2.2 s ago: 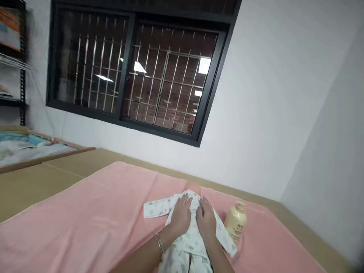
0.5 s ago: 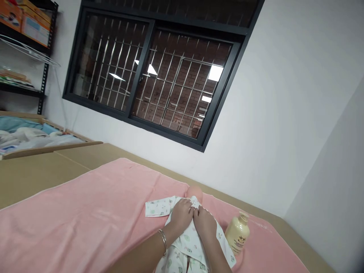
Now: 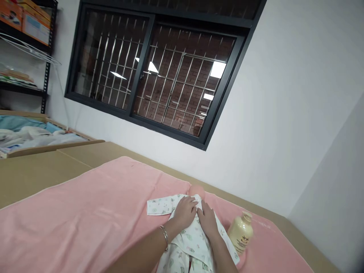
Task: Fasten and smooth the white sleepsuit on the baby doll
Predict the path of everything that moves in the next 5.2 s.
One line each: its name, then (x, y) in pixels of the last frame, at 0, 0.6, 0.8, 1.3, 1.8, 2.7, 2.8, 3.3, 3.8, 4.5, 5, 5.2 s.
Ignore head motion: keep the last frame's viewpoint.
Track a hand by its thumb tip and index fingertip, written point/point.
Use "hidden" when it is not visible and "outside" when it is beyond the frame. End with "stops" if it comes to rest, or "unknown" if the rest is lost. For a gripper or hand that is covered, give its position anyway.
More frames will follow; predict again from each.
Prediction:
left hand: (195, 206)/(199, 203) (194, 206)/(196, 200) (192, 206)/(195, 207) (193, 207)/(195, 199) (192, 206)/(192, 203) (192, 207)/(192, 198) (192, 207)/(193, 199) (192, 206)/(190, 197) (190, 206)/(192, 203) (190, 207)/(192, 202) (190, 205)/(189, 197) (188, 202)/(188, 195)
right hand: (200, 207)/(197, 200) (200, 208)/(199, 200) (199, 208)/(197, 206) (200, 208)/(199, 199) (201, 208)/(200, 204) (202, 210)/(200, 200) (202, 210)/(198, 200) (202, 209)/(202, 203) (204, 209)/(201, 209) (202, 210)/(198, 205) (204, 207)/(208, 196) (200, 206)/(203, 193)

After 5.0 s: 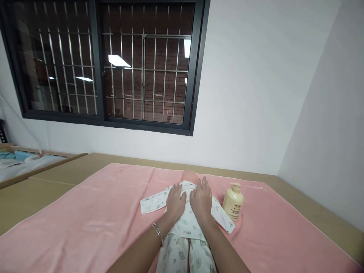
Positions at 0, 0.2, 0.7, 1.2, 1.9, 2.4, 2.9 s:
left hand: (183, 192)/(181, 184) (180, 189)/(180, 183) (180, 189)/(180, 183) (181, 189)/(182, 184) (185, 188)/(184, 181) (207, 173)/(220, 178) (204, 187)/(215, 198)
right hand: (196, 189)/(199, 178) (191, 189)/(193, 177) (186, 194)/(187, 183) (190, 190)/(189, 180) (226, 174)/(226, 166) (227, 180)/(232, 179) (227, 181)/(232, 181)

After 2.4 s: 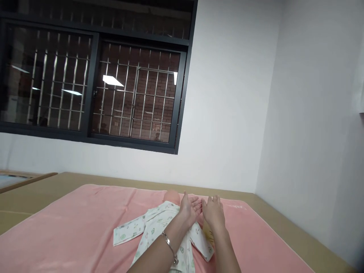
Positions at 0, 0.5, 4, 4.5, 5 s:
left hand: (186, 192)/(199, 196) (184, 207)/(194, 219) (158, 209)/(172, 195) (138, 187)/(153, 181) (159, 199)/(184, 193)
right hand: (205, 199)/(210, 197) (205, 199)/(210, 199) (155, 238)/(152, 207) (124, 255)/(125, 223) (168, 213)/(168, 187)

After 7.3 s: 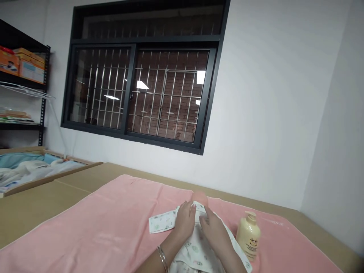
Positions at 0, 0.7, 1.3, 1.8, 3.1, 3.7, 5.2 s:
left hand: (193, 204)/(196, 205) (191, 217)/(191, 207) (193, 214)/(193, 207) (193, 214)/(194, 207) (192, 216)/(192, 207) (193, 216)/(194, 208) (191, 216)/(192, 211)
right hand: (204, 216)/(202, 207) (200, 214)/(205, 206) (203, 214)/(205, 210) (205, 216)/(202, 216) (201, 220)/(203, 215) (203, 220)/(204, 217) (203, 217)/(204, 209)

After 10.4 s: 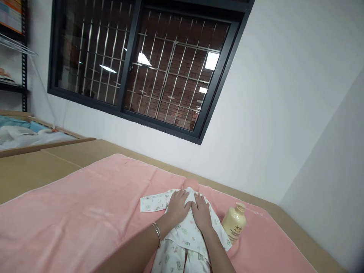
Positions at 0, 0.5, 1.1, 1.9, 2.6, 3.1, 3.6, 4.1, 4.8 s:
left hand: (189, 201)/(190, 194) (188, 200)/(188, 192) (188, 200)/(188, 192) (187, 200)/(191, 198) (187, 200)/(189, 198) (186, 200)/(185, 191) (181, 198)/(180, 187) (181, 198)/(181, 189) (211, 192)/(221, 198)
right hand: (194, 201)/(195, 192) (194, 202)/(195, 193) (193, 201)/(194, 194) (192, 203)/(190, 194) (194, 204)/(192, 202) (196, 204)/(200, 188) (189, 202)/(192, 191) (191, 203)/(194, 192) (241, 210)/(235, 194)

